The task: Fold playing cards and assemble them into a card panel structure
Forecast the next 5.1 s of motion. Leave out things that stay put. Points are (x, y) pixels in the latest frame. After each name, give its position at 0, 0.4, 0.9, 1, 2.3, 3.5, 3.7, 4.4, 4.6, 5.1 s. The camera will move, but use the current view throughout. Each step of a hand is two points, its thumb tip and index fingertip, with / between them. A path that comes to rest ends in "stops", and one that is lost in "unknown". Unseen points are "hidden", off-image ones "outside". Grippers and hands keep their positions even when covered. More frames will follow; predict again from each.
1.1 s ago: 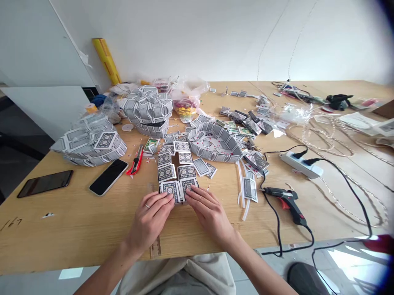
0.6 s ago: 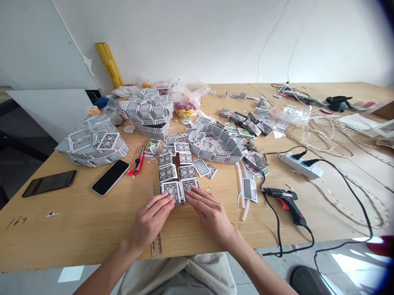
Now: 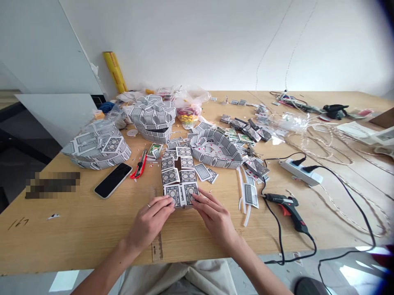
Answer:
left hand: (171, 209)/(176, 208) (169, 209)/(174, 208) (167, 210)/(173, 206) (167, 210)/(173, 206) (168, 210)/(173, 206) (170, 211)/(175, 206) (170, 210)/(174, 204) (171, 210)/(177, 199) (172, 212)/(177, 201) (156, 171)/(148, 183)
right hand: (197, 206)/(188, 203) (198, 206)/(190, 203) (199, 207)/(190, 203) (198, 207)/(190, 204) (196, 208)/(191, 197) (195, 209)/(189, 198) (195, 209)/(188, 199) (189, 200)/(191, 181) (191, 200)/(191, 182) (201, 167)/(196, 165)

